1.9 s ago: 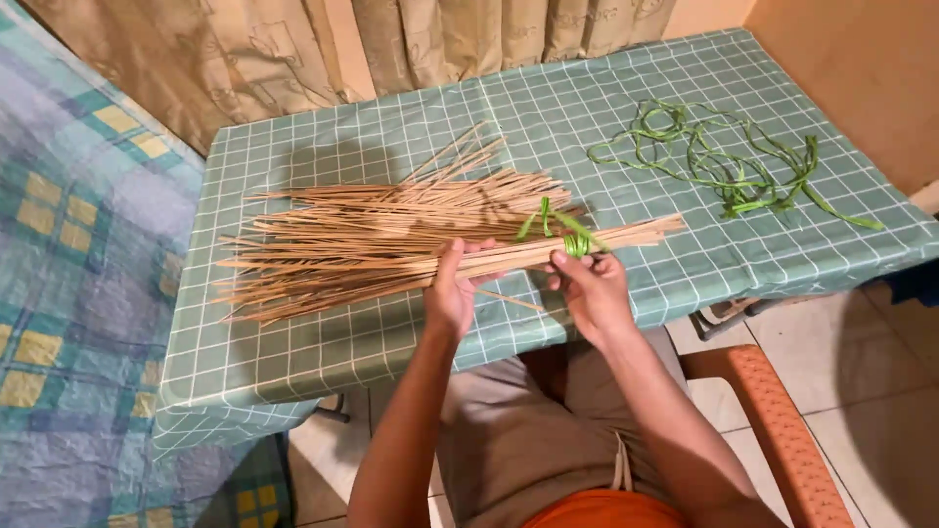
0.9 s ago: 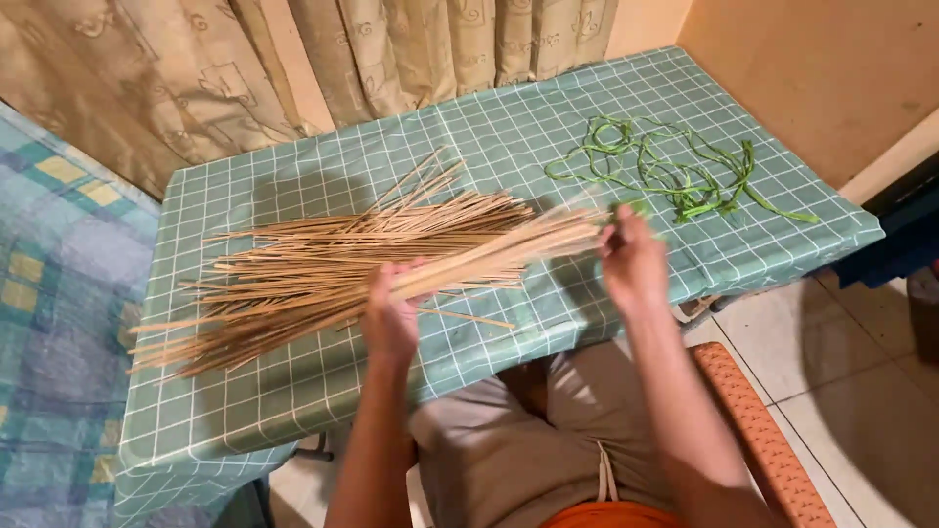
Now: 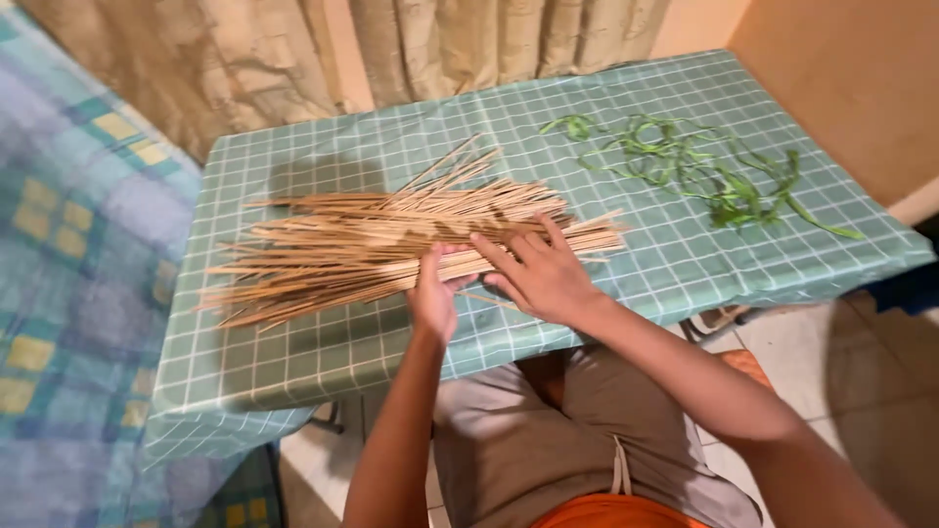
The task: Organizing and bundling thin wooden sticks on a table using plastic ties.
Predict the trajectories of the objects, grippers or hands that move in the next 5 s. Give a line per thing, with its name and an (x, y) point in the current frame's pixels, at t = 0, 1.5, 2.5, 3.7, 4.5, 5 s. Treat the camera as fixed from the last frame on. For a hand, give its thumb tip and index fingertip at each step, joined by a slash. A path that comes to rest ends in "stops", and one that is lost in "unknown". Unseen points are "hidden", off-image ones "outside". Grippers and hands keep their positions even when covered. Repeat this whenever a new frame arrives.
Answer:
bundle of thin wooden sticks: (433, 268) (436, 228) hidden hidden hidden hidden
small bunch of thin wooden sticks: hidden hidden hidden (434, 200) (422, 198) (400, 192)
left hand: (436, 244)/(450, 251) (399, 247)/(360, 244) (444, 251)/(450, 249) (439, 242)/(455, 229) (433, 242)/(451, 230) (419, 234)/(438, 229)
right hand: (485, 277)/(472, 239) (470, 246)/(450, 217) (589, 241)/(576, 227) (583, 245)/(580, 245) (473, 323)/(474, 315) (472, 335)/(479, 317)

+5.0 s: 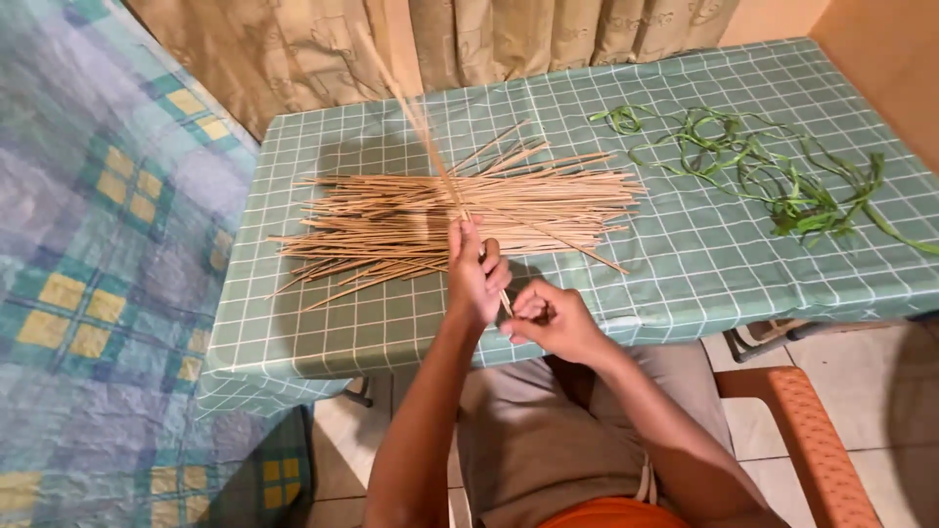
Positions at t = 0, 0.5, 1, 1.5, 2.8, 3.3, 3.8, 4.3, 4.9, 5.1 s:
small bunch of thin wooden sticks: (446, 179) (470, 171) (426, 170) (397, 175) (450, 183) (440, 179) (487, 188) (442, 193) (469, 193) (471, 182)
thin wooden stick: (521, 289) (521, 289) (521, 289) (521, 289) (515, 289) (620, 220) hidden hidden hidden hidden
left hand: (462, 222)/(481, 218) (482, 226)/(500, 219) (453, 223)/(473, 215) (440, 229)/(444, 229) (461, 225)/(486, 217) (461, 223)/(479, 223) (498, 232)/(511, 242) (466, 225)/(479, 237) (487, 228)/(503, 243) (495, 228)/(513, 245)
right hand: (507, 328)/(516, 310) (568, 259)/(571, 248) (630, 259)/(620, 251) (664, 252)/(661, 243) (541, 304)/(540, 281) (663, 247)/(656, 240) (513, 304)/(514, 288) (529, 334)/(527, 317) (528, 335)/(534, 308) (529, 308)/(540, 298)

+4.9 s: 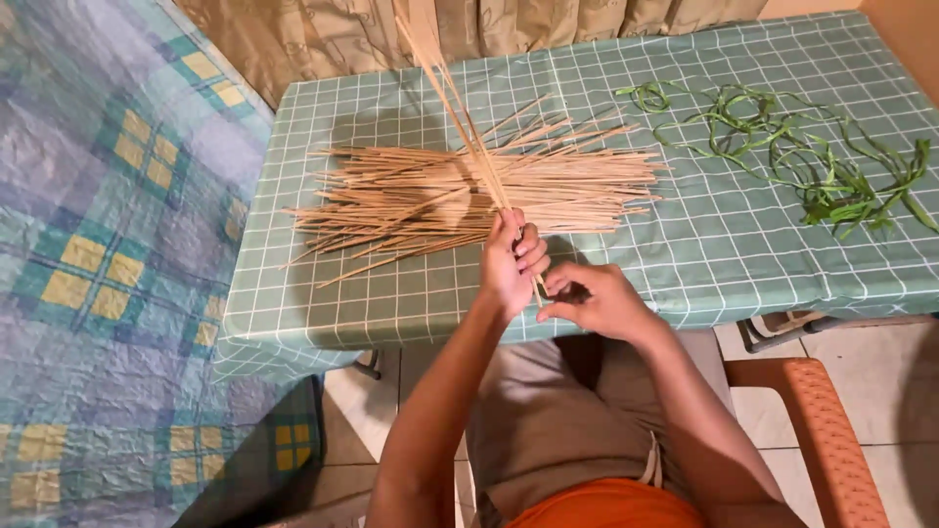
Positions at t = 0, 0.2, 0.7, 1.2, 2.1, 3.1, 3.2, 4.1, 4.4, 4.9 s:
small bunch of thin wooden sticks: (486, 169) (489, 157) (475, 146) (478, 141) (502, 152) (493, 156) (475, 158) (467, 150) (495, 156) (467, 160)
left hand: (503, 206)/(518, 223) (512, 206)/(530, 224) (487, 205)/(518, 205) (492, 206)/(524, 208) (506, 222)/(533, 225) (493, 208)/(521, 216) (483, 209)/(511, 214) (511, 216)/(517, 228) (515, 209)/(527, 231) (500, 208)/(516, 239)
right hand: (540, 317)/(548, 289) (543, 289)/(555, 280) (590, 246)/(576, 230) (600, 271)/(595, 244) (538, 278)/(535, 270) (605, 257)/(601, 246) (623, 245)/(614, 240) (557, 263)/(558, 264) (527, 292)/(527, 285) (541, 310)/(544, 290)

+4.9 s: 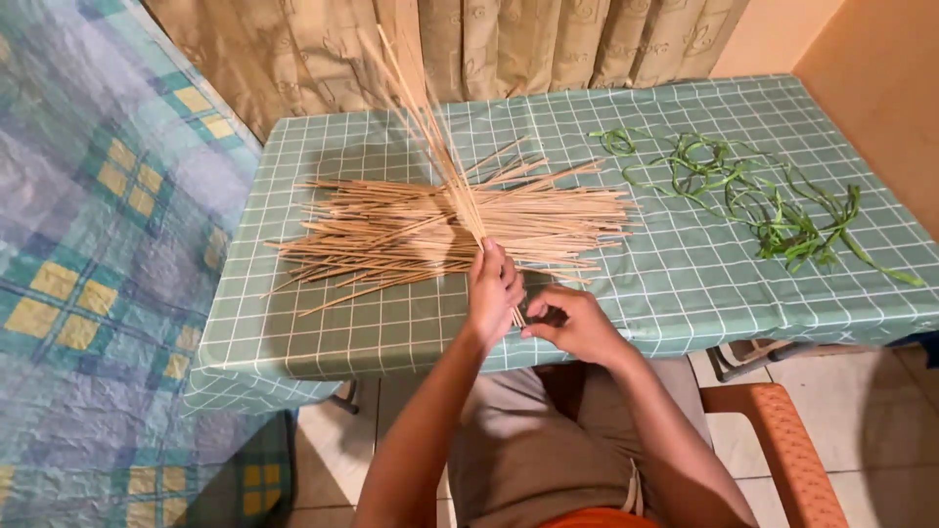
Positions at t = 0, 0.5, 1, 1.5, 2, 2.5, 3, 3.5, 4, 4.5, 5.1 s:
small bunch of thin wooden sticks: (456, 191) (481, 175) (475, 180) (477, 184) (477, 186) (469, 187) (468, 184) (505, 191) (455, 195) (479, 189) (473, 187)
thin wooden stick: hidden hidden hidden hidden (568, 277) (537, 283) (577, 144) hidden hidden hidden hidden
left hand: (487, 236)/(502, 265) (499, 240)/(520, 263) (487, 240)/(503, 262) (487, 238)/(507, 262) (507, 246)/(514, 261) (463, 230)/(502, 247) (483, 238)/(506, 251) (511, 247)/(524, 269) (466, 236)/(491, 258) (486, 235)/(508, 257) (473, 235)/(509, 251)
right hand: (525, 334)/(529, 315) (528, 317)/(537, 311) (569, 286)/(561, 273) (641, 256)/(637, 252) (518, 305)/(511, 285) (579, 289)/(575, 285) (608, 272)/(604, 261) (529, 301)/(526, 298) (513, 335)/(518, 328) (580, 286)/(565, 259) (614, 294)/(601, 264)

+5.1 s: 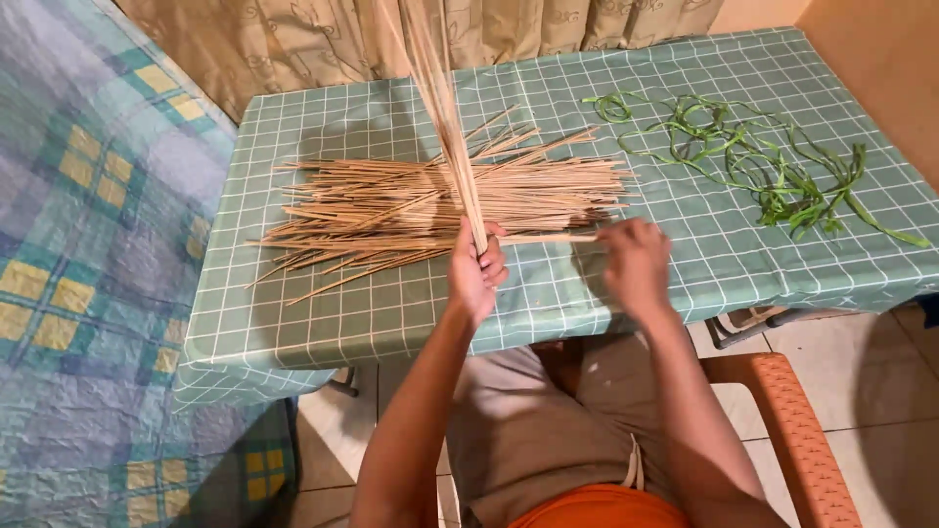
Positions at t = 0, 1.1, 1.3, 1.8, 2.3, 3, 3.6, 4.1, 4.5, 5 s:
small bunch of thin wooden sticks: (459, 164) (438, 167) (435, 167) (488, 170) (454, 170) (466, 169) (439, 165) (483, 161) (445, 176) (474, 166)
thin wooden stick: hidden (575, 212) (556, 155) hidden hidden hidden hidden hidden hidden hidden
left hand: (462, 216)/(501, 231) (454, 217)/(485, 231) (462, 219)/(485, 229) (504, 228)/(518, 254) (435, 215)/(484, 245) (462, 215)/(489, 250) (443, 214)/(480, 244) (499, 225)/(514, 249) (464, 216)/(488, 239) (471, 220)/(499, 248)
right hand: (612, 270)/(597, 240) (632, 244)/(621, 236) (622, 240)/(618, 236) (509, 299)/(502, 276) (508, 318)/(516, 307) (562, 260)/(558, 251) (658, 235)/(642, 225) (517, 287)/(511, 286) (514, 317)/(527, 299) (578, 251)/(575, 234)

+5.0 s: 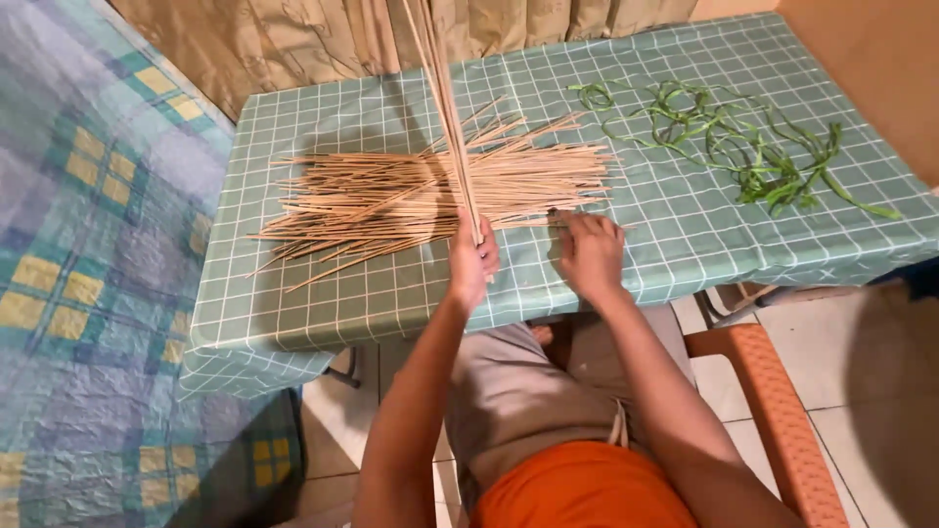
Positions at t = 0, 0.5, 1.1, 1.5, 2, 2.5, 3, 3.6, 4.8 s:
small bunch of thin wooden sticks: (458, 154) (454, 153) (457, 157) (452, 150) (439, 159) (459, 163) (477, 161) (471, 157) (450, 151)
left hand: (457, 206)/(485, 232) (460, 216)/(487, 241) (499, 213)/(500, 233) (478, 213)/(490, 242) (465, 210)/(479, 238) (481, 216)/(497, 240) (472, 214)/(505, 235) (472, 211)/(502, 233) (475, 215)/(499, 229)
right hand: (563, 235)/(560, 218) (572, 251)/(573, 221) (524, 253)/(514, 241) (501, 309)/(507, 236) (506, 317)/(500, 248) (502, 306)/(507, 236) (556, 243)/(540, 214) (567, 258)/(560, 239) (567, 236)/(562, 231)

